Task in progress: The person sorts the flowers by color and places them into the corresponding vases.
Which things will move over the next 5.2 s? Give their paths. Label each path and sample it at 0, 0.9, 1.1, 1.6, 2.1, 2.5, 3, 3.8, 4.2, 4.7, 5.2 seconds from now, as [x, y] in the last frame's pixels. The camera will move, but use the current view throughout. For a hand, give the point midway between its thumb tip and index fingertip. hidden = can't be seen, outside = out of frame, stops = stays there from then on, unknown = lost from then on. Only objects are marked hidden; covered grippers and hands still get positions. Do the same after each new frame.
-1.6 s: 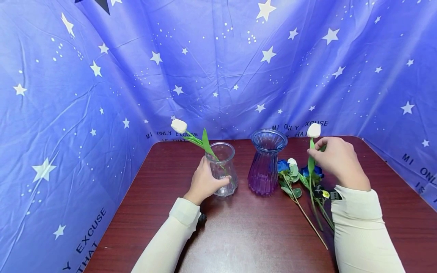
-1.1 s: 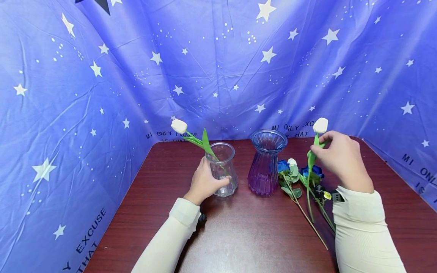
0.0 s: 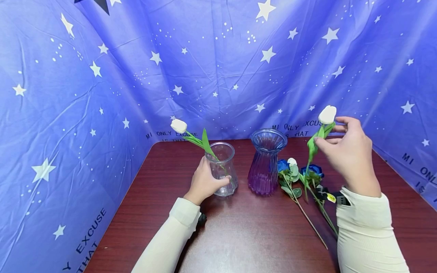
white tulip with green leaves: [313, 149] [315, 143] [316, 142] [313, 142] [313, 141] [315, 140] [315, 141] [315, 137] [314, 133] [313, 130] [305, 128]
right hand: [333, 127] [333, 127] [335, 126] [332, 128] [335, 129] [338, 128] [339, 127] [342, 128] [342, 125] [345, 124] [337, 124]

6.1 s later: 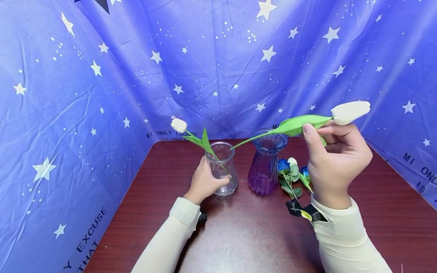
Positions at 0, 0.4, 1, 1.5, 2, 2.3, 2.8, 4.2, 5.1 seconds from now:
white tulip with green leaves: [292, 127] [285, 127] [274, 131] [265, 134] [260, 137] [256, 139] [249, 142] [239, 148] [231, 152]
right hand: [320, 128] [312, 129] [299, 132] [289, 136] [282, 139] [277, 142] [267, 145] [253, 150] [246, 151]

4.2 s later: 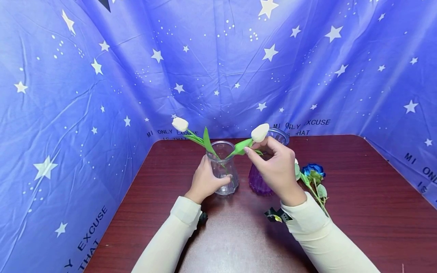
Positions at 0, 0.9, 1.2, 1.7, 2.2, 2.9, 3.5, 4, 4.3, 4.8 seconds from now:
white tulip with green leaves: [240, 148] [232, 152] [231, 153] [229, 151] [225, 144] [211, 144] stops
right hand: [254, 149] [247, 150] [246, 154] [242, 145] [234, 130] [226, 133] [228, 138] [234, 144] [239, 149] [249, 154]

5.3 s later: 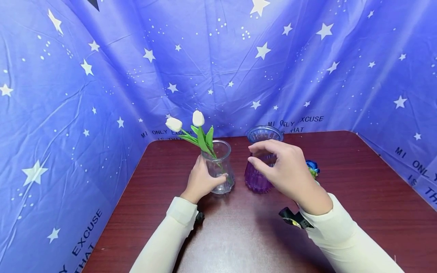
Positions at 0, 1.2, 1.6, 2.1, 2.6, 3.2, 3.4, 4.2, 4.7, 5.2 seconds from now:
right hand: [256, 155] [295, 161] [304, 162] [315, 162] [315, 169] [311, 179] [310, 180] [309, 184] [311, 182] [312, 180]

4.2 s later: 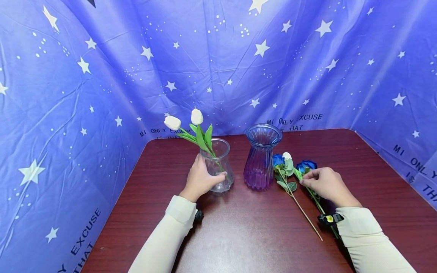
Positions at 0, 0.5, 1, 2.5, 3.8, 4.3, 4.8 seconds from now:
white tulip with green leaves: [303, 181] [304, 180] [305, 177] [309, 165] [311, 150] [313, 144] [316, 140]
right hand: [308, 182] [310, 180] [311, 178] [315, 165] [318, 149] [319, 144] [321, 140]

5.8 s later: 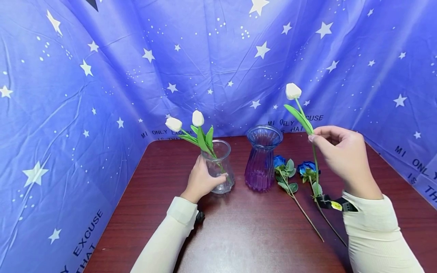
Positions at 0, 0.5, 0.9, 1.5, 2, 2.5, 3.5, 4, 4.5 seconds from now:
white tulip with green leaves: [311, 135] [308, 132] [307, 132] [302, 133] [297, 134] [287, 135] [275, 131] [269, 132] [270, 129]
right hand: [318, 135] [315, 133] [313, 132] [309, 134] [303, 135] [294, 136] [281, 131] [275, 132] [276, 130]

